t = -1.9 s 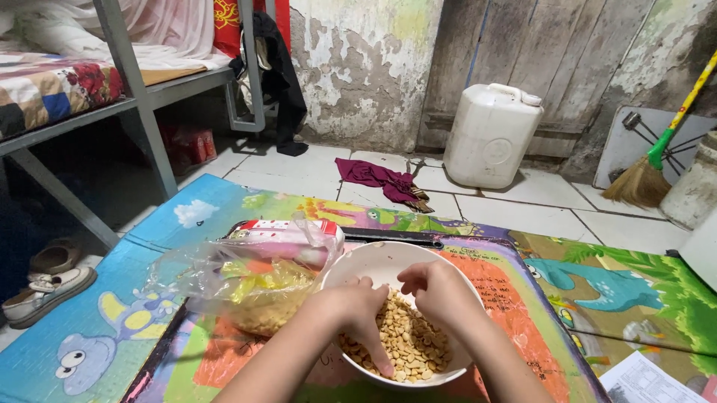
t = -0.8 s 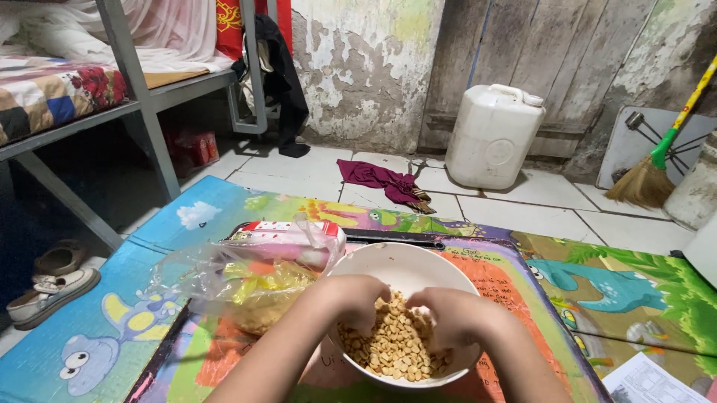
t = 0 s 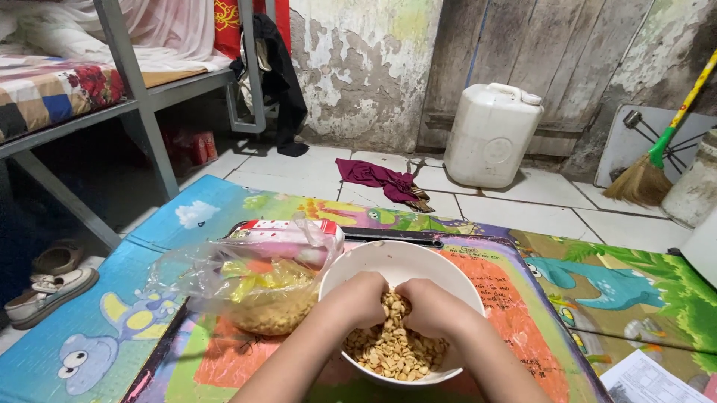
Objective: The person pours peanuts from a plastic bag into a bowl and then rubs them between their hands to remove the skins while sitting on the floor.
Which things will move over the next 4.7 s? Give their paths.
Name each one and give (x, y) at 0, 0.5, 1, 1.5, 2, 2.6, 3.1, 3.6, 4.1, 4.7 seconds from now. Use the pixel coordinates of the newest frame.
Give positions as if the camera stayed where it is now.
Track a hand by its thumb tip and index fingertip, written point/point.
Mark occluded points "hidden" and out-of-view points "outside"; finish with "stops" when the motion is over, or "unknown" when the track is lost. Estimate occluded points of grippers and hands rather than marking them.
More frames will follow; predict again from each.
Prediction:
left hand: (370, 313)/(379, 306) (384, 282)/(379, 285) (384, 352)/(390, 301) (373, 304)/(376, 295) (384, 292)/(386, 282) (374, 385)/(376, 314) (367, 317)/(377, 311) (353, 354)/(375, 314) (368, 321)/(376, 317) (385, 299)/(383, 288)
right hand: (418, 322)/(397, 308) (398, 294)/(394, 293) (401, 367)/(390, 303) (426, 305)/(396, 300) (406, 343)/(396, 328) (423, 378)/(395, 305) (424, 317)/(393, 299) (436, 353)/(399, 309) (420, 321)/(399, 319) (389, 307)/(396, 320)

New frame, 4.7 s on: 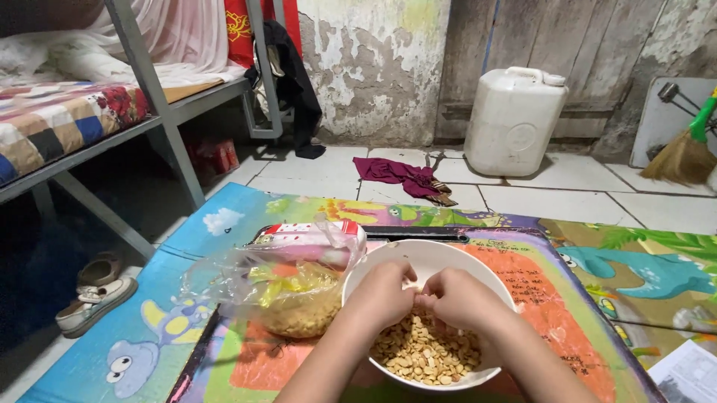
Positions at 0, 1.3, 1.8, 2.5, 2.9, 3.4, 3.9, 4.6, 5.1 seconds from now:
left hand: (412, 294)/(409, 283) (408, 285)/(406, 290) (398, 282)/(401, 282) (415, 335)/(411, 294) (403, 351)/(412, 319) (398, 308)/(409, 288) (395, 316)/(404, 310) (400, 328)/(410, 314) (402, 337)/(407, 310)
right hand: (417, 302)/(425, 314) (423, 315)/(425, 309) (426, 289)/(425, 291) (435, 324)/(428, 300) (436, 354)/(426, 325) (451, 317)/(424, 283) (453, 312)/(424, 307) (451, 321)/(430, 313) (435, 343)/(425, 308)

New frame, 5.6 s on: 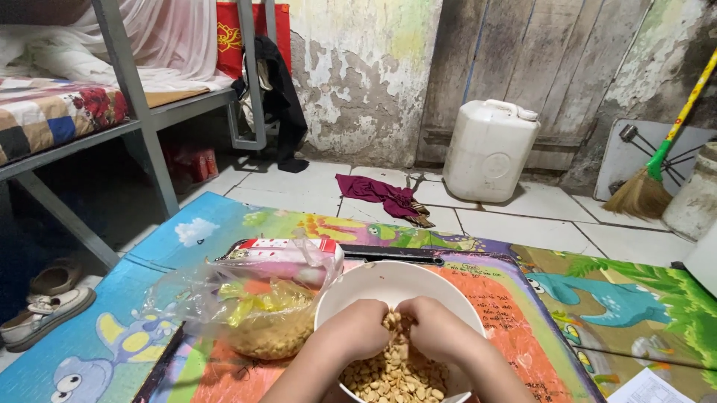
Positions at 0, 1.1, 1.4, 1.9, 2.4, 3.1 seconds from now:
pale split peanuts: (395, 360) (379, 369) (391, 368) (398, 363) (399, 359) (397, 348)
left hand: (376, 335)/(382, 330) (385, 302)/(388, 302) (387, 305)/(391, 303) (360, 399)/(373, 341) (382, 361)/(378, 339) (379, 329)/(383, 310)
right hand: (425, 331)/(398, 331) (410, 389)/(367, 366) (413, 346)/(386, 343) outside/(420, 346) (411, 355)/(405, 335) (407, 319)/(408, 320)

